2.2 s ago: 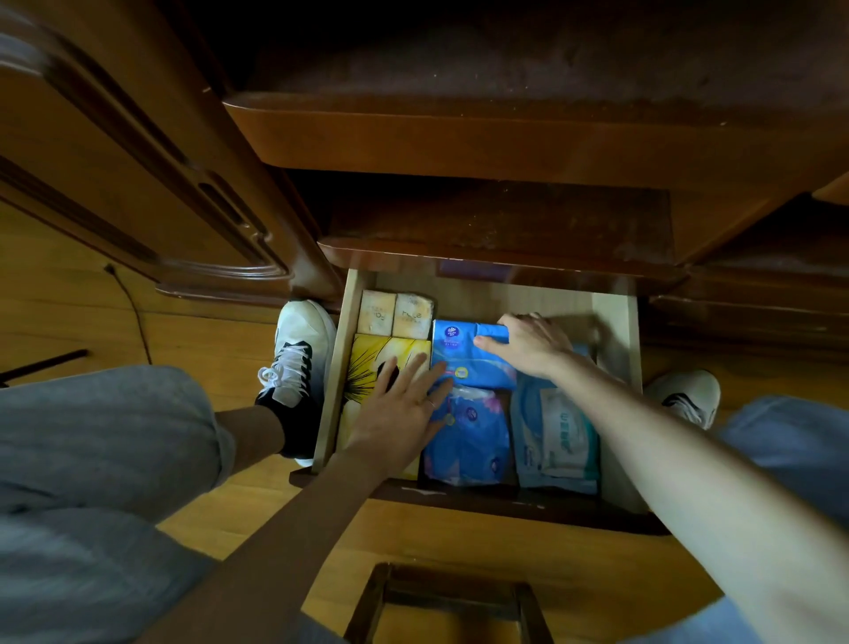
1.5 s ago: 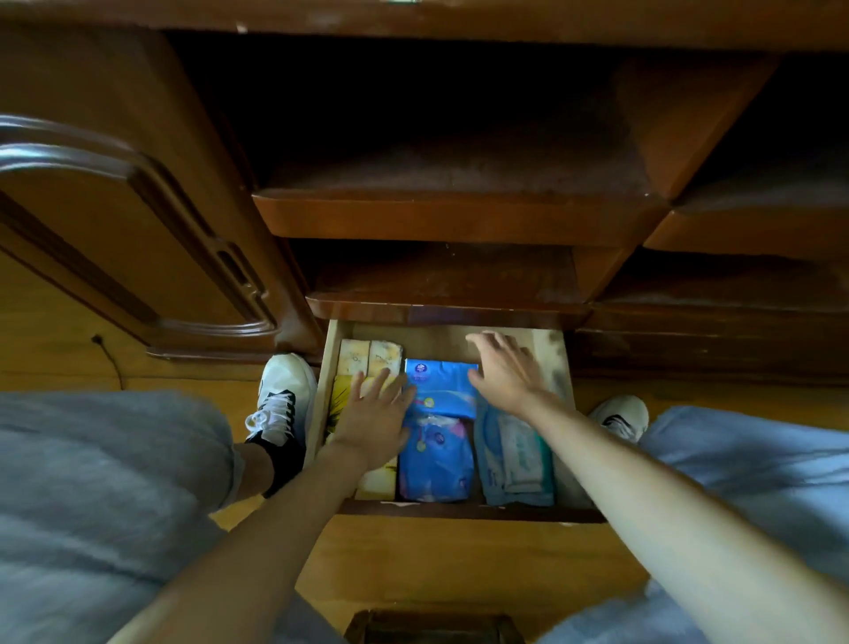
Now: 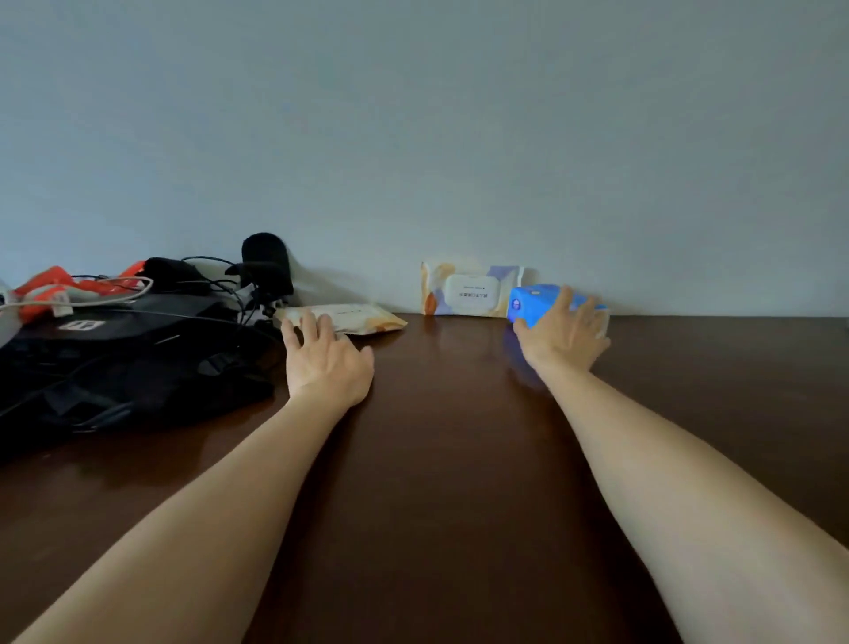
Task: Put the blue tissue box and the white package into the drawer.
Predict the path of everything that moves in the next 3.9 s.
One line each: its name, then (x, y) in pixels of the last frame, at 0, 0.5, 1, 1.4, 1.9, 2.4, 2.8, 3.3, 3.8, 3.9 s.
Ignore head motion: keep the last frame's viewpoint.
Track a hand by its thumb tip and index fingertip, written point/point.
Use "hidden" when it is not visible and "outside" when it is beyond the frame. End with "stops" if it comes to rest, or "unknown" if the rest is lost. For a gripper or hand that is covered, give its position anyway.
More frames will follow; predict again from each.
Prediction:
blue tissue pack: (547, 307) (507, 296) (462, 313) (445, 368) hidden hidden outside outside outside outside
white and lavender wipes package: (345, 319) (412, 328) (396, 307) (383, 298) outside outside outside outside outside outside
left hand: (363, 347)/(333, 347) (385, 374)/(373, 336) (396, 365)/(367, 328) (402, 385)/(400, 355) outside outside outside outside outside outside
right hand: (519, 328)/(565, 302) (505, 334)/(513, 329) (457, 337)/(478, 308) (453, 420)/(474, 374) unknown

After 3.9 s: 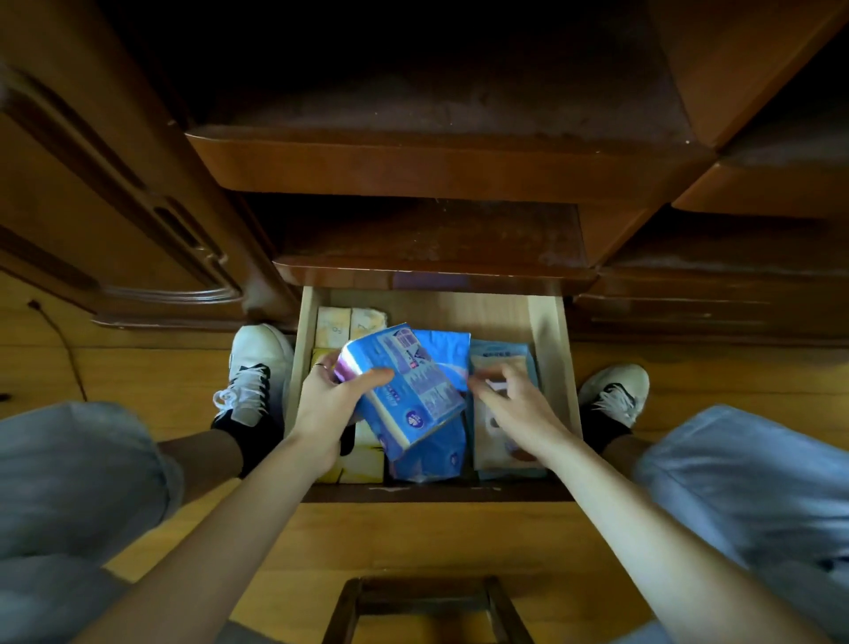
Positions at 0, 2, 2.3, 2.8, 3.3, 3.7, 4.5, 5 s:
blue tissue pack: (442, 356) (442, 356) (442, 356) (442, 356) (431, 338) (413, 344) stops
blue tissue pack: (402, 388) (403, 305) (389, 300) (359, 299) stops
white and lavender wipes package: (507, 418) (486, 416) (486, 416) (486, 416) (486, 416) (486, 416) (499, 424) (499, 390)
left hand: (392, 374)/(364, 356) (374, 423)/(368, 390) (375, 423)/(369, 387) (376, 420)/(369, 384) (373, 425)/(369, 389) (376, 423)/(370, 389) (447, 413)/(459, 373) (487, 393)/(472, 382)
right hand: (460, 377)/(472, 373) (428, 291)/(448, 304) (410, 305)/(427, 306) (414, 322)/(427, 298) (432, 352)/(466, 313) (399, 349)/(440, 352) (495, 416)/(500, 368) (487, 354)/(484, 334)

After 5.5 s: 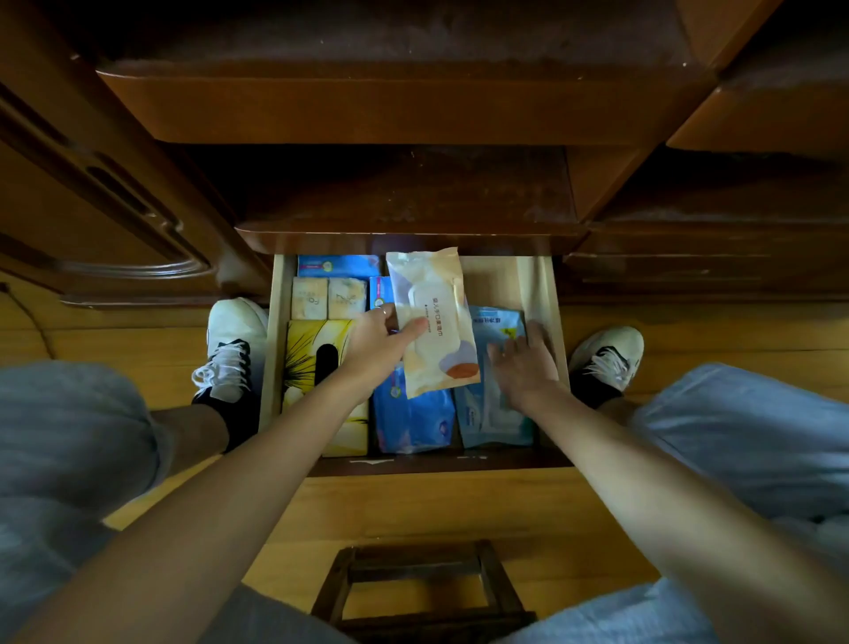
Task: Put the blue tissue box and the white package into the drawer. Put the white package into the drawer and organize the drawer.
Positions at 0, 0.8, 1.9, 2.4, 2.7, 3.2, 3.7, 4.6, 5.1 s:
white and lavender wipes package: (432, 321) (490, 388) (487, 382) stops
white and orange wipes package: hidden hidden outside outside outside outside outside outside (405, 349)
small green and white wipes package: (505, 396) (524, 363) (523, 413) stops
left hand: (423, 320)/(419, 320) (481, 379)/(477, 370) (486, 275)/(498, 256) unknown
right hand: (505, 392)/(502, 351) (524, 340)/(519, 317) (584, 286)/(576, 245) outside outside outside outside unknown

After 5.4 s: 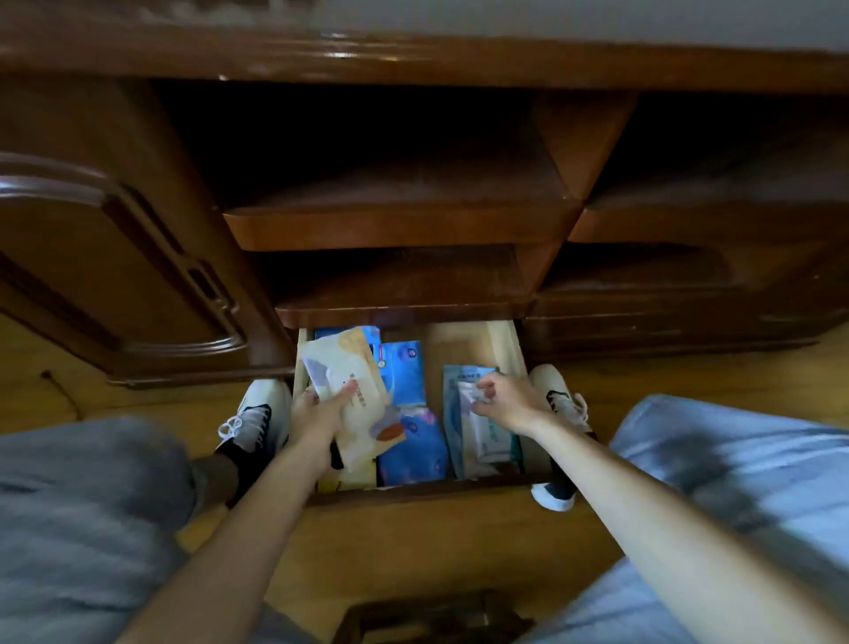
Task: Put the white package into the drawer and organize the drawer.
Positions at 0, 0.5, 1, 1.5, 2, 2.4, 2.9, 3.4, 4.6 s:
white and orange wipes package: (353, 396) (369, 401) (451, 403) (507, 420) (507, 416) (501, 415) (473, 401) stops
small green and white wipes package: (496, 434) (493, 435) (524, 395) (543, 441) (535, 445) (523, 412) (496, 441) (497, 441) (482, 355)
left hand: (357, 381)/(348, 383) (366, 394)/(360, 395) (438, 393)/(440, 393) (496, 437)/(487, 423) (492, 421)/(488, 421) (478, 420)/(476, 415) (440, 431)/(442, 418) (465, 454)/(474, 432) (344, 503)/(353, 484)
right hand: (467, 401)/(478, 383) (464, 426)/(494, 394) (499, 381)/(519, 346) (520, 423)/(534, 389) (512, 425)/(530, 395) (499, 382)/(528, 353) (482, 436)/(481, 398) (506, 430)/(492, 387) (410, 466)/(422, 468)

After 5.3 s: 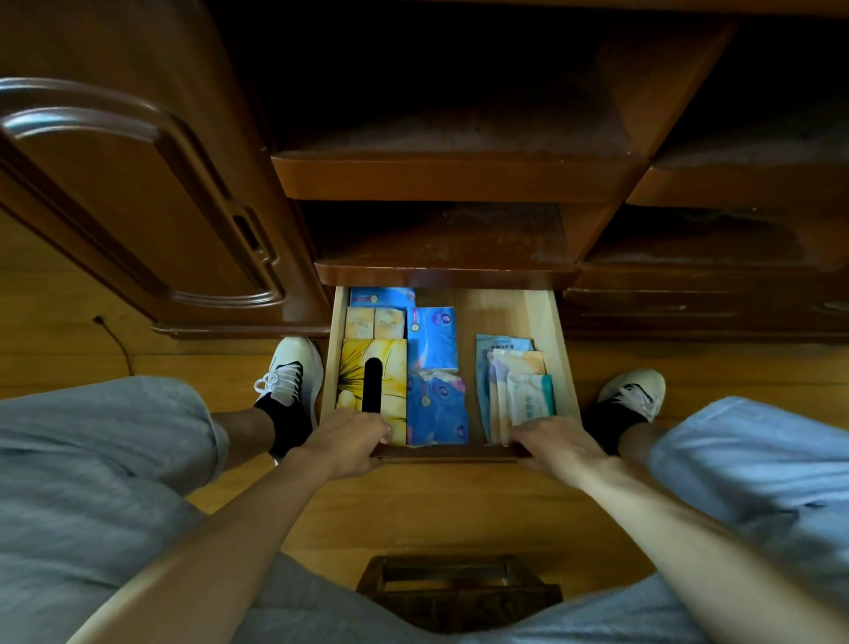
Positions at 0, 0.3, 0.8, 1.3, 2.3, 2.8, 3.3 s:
wooden drawer: (448, 453) (445, 422) (447, 372) (448, 369) (447, 336) (445, 321) (446, 292)
left hand: (384, 457)/(387, 439) (381, 418)/(381, 396) (384, 369)/(387, 353) (359, 353)/(340, 360) (392, 333)/(336, 336) (395, 315)/(338, 323) (393, 293)/(341, 296)
right hand: (515, 463)/(510, 440) (507, 427)/(500, 402) (504, 378)/(505, 358) (541, 361)/(582, 360) (505, 331)/(566, 325) (505, 319)/(553, 326) (491, 303)/(546, 296)

